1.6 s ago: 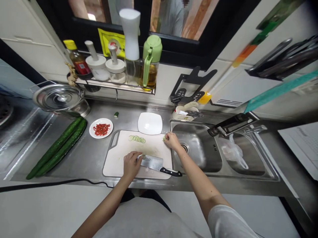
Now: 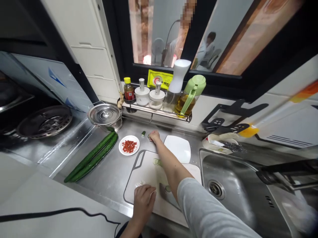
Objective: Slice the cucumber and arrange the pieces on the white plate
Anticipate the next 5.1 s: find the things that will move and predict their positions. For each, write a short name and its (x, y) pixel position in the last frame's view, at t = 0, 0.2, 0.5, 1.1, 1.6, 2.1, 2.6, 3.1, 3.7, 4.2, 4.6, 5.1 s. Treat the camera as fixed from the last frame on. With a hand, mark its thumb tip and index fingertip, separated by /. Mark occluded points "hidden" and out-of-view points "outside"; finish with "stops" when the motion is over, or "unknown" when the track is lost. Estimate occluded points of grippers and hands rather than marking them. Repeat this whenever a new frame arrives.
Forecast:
kitchen knife with black handle: (166, 194) (166, 194) (166, 194) (166, 194) (192, 219) (189, 217) (189, 216) (177, 214) (176, 212) (175, 212) (174, 210) (178, 216)
thin cucumber slice: (168, 188) (168, 188) (168, 188) (168, 188) (168, 193) (164, 189) (158, 186) stops
left hand: (152, 193)/(155, 189) (150, 193)/(153, 189) (151, 192)/(154, 188) (152, 188)/(153, 184) (169, 195)/(169, 189) (163, 189)/(163, 188) (156, 180)/(160, 180) (155, 181)/(155, 180) (154, 181)/(155, 180) (155, 181)/(155, 181) (154, 181)/(155, 181) (157, 184)/(155, 181)

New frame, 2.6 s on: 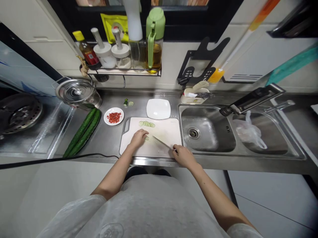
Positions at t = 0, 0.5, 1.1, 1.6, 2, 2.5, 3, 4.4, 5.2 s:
kitchen knife with black handle: (167, 145) (159, 147) (158, 146) (158, 147) (157, 146) (160, 149) (169, 148) (177, 143) (172, 143)
thin cucumber slice: (147, 138) (147, 138) (147, 138) (147, 138) (147, 138) (147, 138) (140, 138) (133, 137) (133, 137)
left hand: (145, 135)/(148, 134) (144, 136)/(144, 136) (144, 136)/(145, 136) (144, 136)/(145, 136) (144, 136)/(145, 136) (146, 138)/(145, 137) (138, 138)/(139, 137) (153, 125)/(154, 125) (150, 131)/(151, 130)
right hand: (174, 150)/(174, 150) (165, 152)/(166, 154) (165, 152)/(165, 153) (167, 152)/(164, 152) (166, 153)/(163, 152) (171, 157)/(168, 156) (174, 154)/(174, 155) (180, 148)/(180, 150) (175, 147)/(175, 150)

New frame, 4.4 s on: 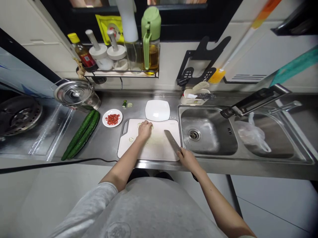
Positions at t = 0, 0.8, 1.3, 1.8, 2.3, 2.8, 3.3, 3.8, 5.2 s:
kitchen knife with black handle: (175, 147) (171, 146) (157, 150) (158, 150) (153, 151) (152, 152) (152, 151) (152, 151) (161, 153)
thin cucumber slice: hidden (150, 131) (141, 139) (142, 139) (143, 141) (143, 141) (142, 141) (143, 141) (131, 139)
left hand: (151, 127)/(153, 127) (148, 133)/(149, 132) (138, 136)/(141, 134) (143, 141)/(142, 139) (140, 139)/(139, 138) (141, 139)/(139, 138) (141, 139)/(139, 138) (141, 139)/(139, 138) (129, 139)/(129, 138)
right hand: (178, 151)/(178, 153) (174, 150)/(174, 153) (162, 156)/(162, 157) (162, 156)/(163, 157) (159, 157)/(158, 158) (157, 158)/(156, 159) (157, 159)/(157, 159) (159, 160)/(157, 158) (165, 159)/(165, 161)

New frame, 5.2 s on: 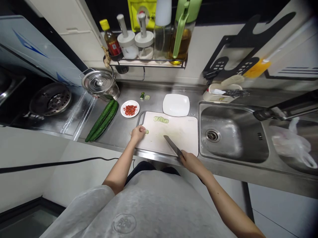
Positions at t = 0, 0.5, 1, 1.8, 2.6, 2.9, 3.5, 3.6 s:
kitchen knife with black handle: (176, 149) (182, 146) (188, 146) (179, 147) (170, 147) stops
thin cucumber slice: hidden hidden (167, 120) (161, 134) stops
left hand: (145, 131)/(145, 130) (155, 123)/(155, 121) (167, 121)/(169, 120) (159, 131)/(160, 129) (156, 133)/(157, 132) stops
right hand: (181, 156)/(180, 158) (186, 151)/(185, 153) (192, 152)/(190, 153) (184, 154)/(183, 155) (174, 155)/(173, 155) stops

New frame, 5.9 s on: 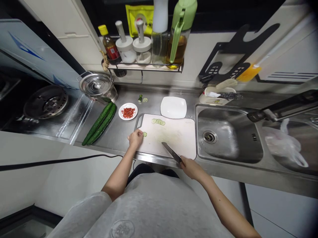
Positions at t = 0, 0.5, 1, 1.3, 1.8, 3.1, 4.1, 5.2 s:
kitchen knife with black handle: (175, 156) (185, 149) (188, 150) (187, 150) (178, 150) (177, 148) (168, 147) (166, 147)
thin cucumber slice: hidden hidden (164, 122) (163, 128) (158, 135) stops
left hand: (142, 135)/(142, 134) (158, 125)/(159, 123) (164, 123)/(165, 122) (163, 127)/(163, 127) (157, 132)/(159, 132) (157, 135)/(161, 135) (156, 132)/(156, 132) (156, 132)/(156, 133)
right hand: (183, 163)/(178, 164) (189, 155)/(188, 155) (192, 156)/(190, 156) (191, 156)/(188, 156) (182, 156)/(181, 158) (181, 154)/(180, 155) (172, 154)/(171, 154) (171, 156)/(169, 154)

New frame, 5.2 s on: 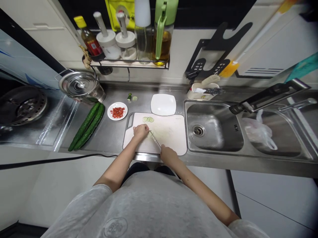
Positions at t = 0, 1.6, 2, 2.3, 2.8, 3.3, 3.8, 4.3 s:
kitchen knife with black handle: (158, 144) (166, 150) (169, 148) (172, 146) (174, 146) (174, 146) (165, 147) (159, 144)
thin cucumber slice: (151, 133) (136, 133) hidden hidden hidden hidden hidden hidden
thin cucumber slice: hidden hidden hidden hidden (152, 119) (152, 130) (150, 134) (150, 134)
left hand: (148, 130)/(148, 131) (133, 133)/(133, 132) (137, 128)/(136, 126) (149, 121)/(149, 118) (151, 120)/(153, 119) (151, 128)/(154, 127) (146, 128)/(149, 128) (147, 132)/(147, 130)
right hand: (164, 152)/(162, 150) (172, 158)/(170, 158) unknown

